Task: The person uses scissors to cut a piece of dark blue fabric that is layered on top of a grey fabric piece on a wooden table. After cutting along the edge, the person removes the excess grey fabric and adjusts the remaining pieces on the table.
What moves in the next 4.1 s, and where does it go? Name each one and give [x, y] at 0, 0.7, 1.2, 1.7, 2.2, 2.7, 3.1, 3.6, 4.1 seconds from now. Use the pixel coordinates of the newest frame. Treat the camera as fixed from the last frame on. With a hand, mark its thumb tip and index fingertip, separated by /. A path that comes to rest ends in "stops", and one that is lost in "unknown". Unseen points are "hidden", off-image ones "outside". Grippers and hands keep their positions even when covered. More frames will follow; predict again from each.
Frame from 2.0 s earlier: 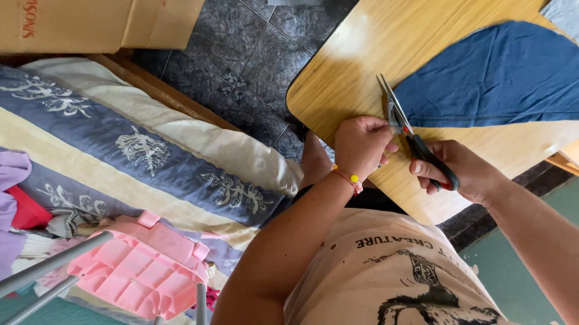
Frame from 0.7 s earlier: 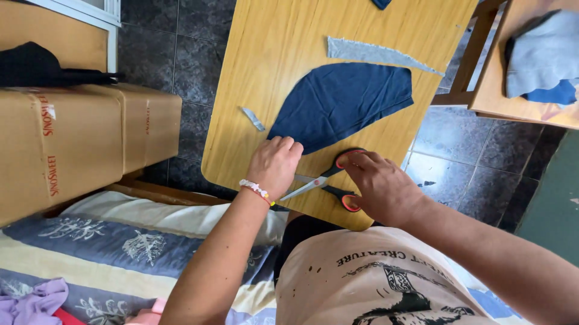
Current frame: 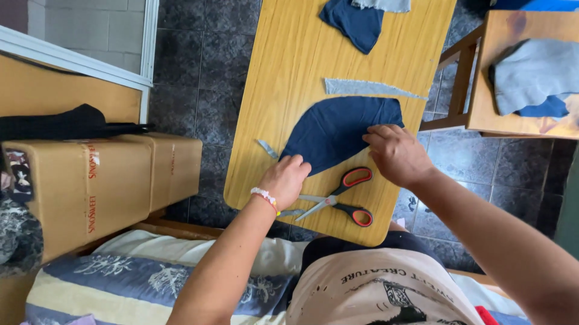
curved dark blue fabric piece: [339, 129] [355, 116] [534, 99] [568, 68] [565, 72] [565, 72] [565, 72] [565, 72] hidden
folded dark blue fabric piece: [355, 23] [355, 23] [355, 23] [355, 23] [355, 23] [349, 17] [381, 7] [498, 113] [538, 83]
long grey fabric strip: [366, 88] [366, 88] [366, 88] [366, 88] [366, 89] [422, 67] [493, 39] [493, 39] hidden
small grey fabric scrap: [268, 149] [268, 149] [268, 151] [261, 149] [345, 73] hidden hidden hidden hidden
left hand: [300, 178]/[301, 177] [308, 153]/[311, 153] [273, 156]/[267, 136] [262, 145]/[262, 144] [350, 65]/[353, 61] [367, 46]/[365, 36] outside [442, 84]/[433, 69] [351, 149]/[317, 118]
right hand: [372, 155]/[367, 141] [346, 155]/[344, 133] outside [555, 88]/[558, 75] [416, 86]/[416, 86] [496, 96]/[488, 87] [498, 70]/[505, 26] [556, 69]/[556, 59] [490, 74]/[487, 64]

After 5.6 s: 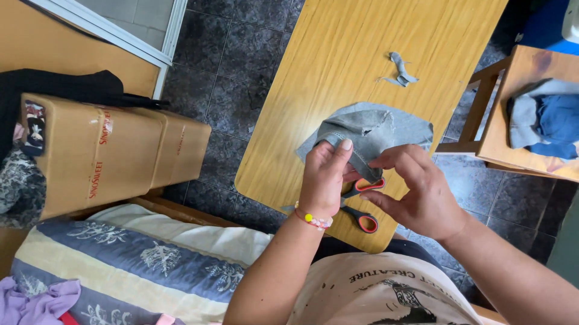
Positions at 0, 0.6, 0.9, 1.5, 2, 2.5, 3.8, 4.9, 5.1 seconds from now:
trimmed grey fabric piece: [403, 131] [403, 131] [403, 131] [403, 131] [403, 131] [403, 131] [403, 131] [375, 123] [387, 78]
larger grey fabric piece with frayed edge: [355, 137] [356, 176] [332, 126] [325, 83] [373, 73] [387, 37] [384, 50] stops
twisted grey fabric scrap: [400, 72] [400, 72] [485, 95] [499, 147] stops
left hand: [356, 134]/[353, 153] [345, 164]/[347, 169] [325, 127]/[326, 136] [334, 102]/[336, 92] [299, 48]/[305, 44] [311, 47]/[323, 42] [308, 92]/[300, 76] [309, 115]/[306, 110] [323, 51]/[322, 49]
right hand: [364, 189]/[374, 165] [387, 117]/[381, 96] [440, 83]/[455, 69] [337, 108]/[338, 110] [465, 65]/[470, 64] [452, 79]/[449, 78] [454, 127]/[460, 124] [440, 129]/[453, 127] [465, 80]/[479, 75]

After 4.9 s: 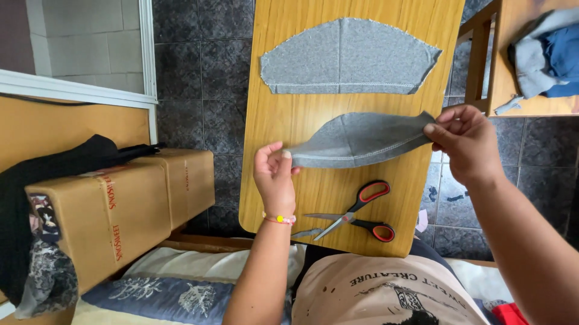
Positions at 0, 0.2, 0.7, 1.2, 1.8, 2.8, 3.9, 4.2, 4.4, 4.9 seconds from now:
trimmed grey fabric piece: [357, 140] [354, 93] [343, 55] [341, 28] [340, 46] [342, 48] [344, 54] stops
left hand: [286, 151]/[282, 146] [277, 89]/[277, 86] [278, 78]/[282, 73] [268, 41]/[268, 32] [275, 71]/[278, 63] [280, 80]/[283, 71] stops
right hand: [429, 127]/[443, 122] [441, 73]/[456, 64] [410, 78]/[423, 67] [433, 42]/[457, 24] [413, 69]/[427, 52] [412, 74]/[423, 57] [411, 89]/[417, 69] stops

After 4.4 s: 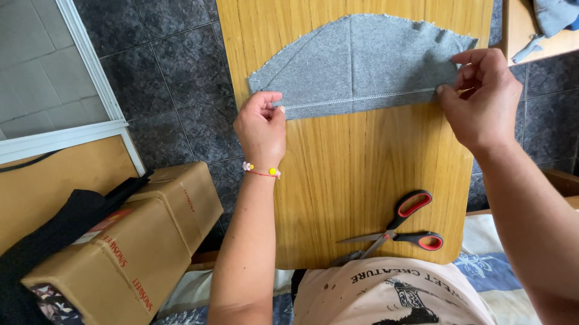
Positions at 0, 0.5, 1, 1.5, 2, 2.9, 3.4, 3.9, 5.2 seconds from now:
trimmed grey fabric piece: [360, 66] [357, 67] [357, 68] [357, 67] [359, 66] [362, 65] [358, 79] [357, 99] [358, 101]
larger grey fabric piece with frayed edge: [273, 69] [273, 69] [273, 69] [273, 69] [273, 69] [273, 69] [266, 86] [264, 111] [266, 106]
left hand: [279, 110]/[282, 98] [280, 112]/[282, 97] [275, 117]/[284, 98] [277, 115]/[279, 93] [338, 109]/[351, 100] [342, 117]/[330, 75] [351, 149]/[324, 88] [349, 159]/[316, 102] [327, 179]/[288, 124]
right hand: [447, 90]/[458, 64] [447, 90]/[458, 62] [446, 91]/[458, 62] [446, 90]/[457, 61] [445, 91]/[460, 59] [448, 95]/[444, 81] [447, 116]/[443, 103] [391, 135]/[400, 100] [408, 159]/[437, 109]

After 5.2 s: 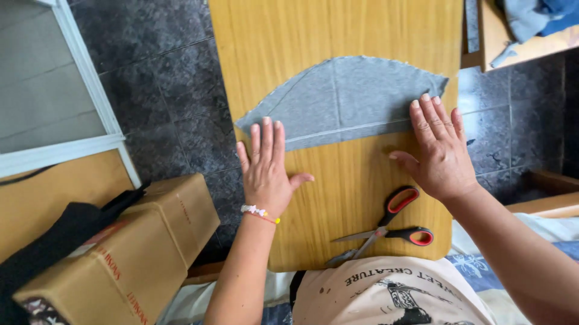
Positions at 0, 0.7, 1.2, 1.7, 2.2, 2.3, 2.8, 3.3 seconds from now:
left hand: [317, 177]/[279, 125] [416, 139]/[418, 126] [420, 123]/[417, 130] [424, 126]/[421, 130] [431, 125]/[420, 134] [432, 127]/[423, 134] [412, 160]/[417, 137] [396, 156]/[400, 129]
right hand: [393, 155]/[416, 107] [435, 147]/[440, 141] [435, 131]/[435, 131] [436, 132]/[435, 131] [435, 131]/[435, 132] [436, 130]/[435, 131] [423, 159]/[428, 124] [419, 158]/[424, 129]

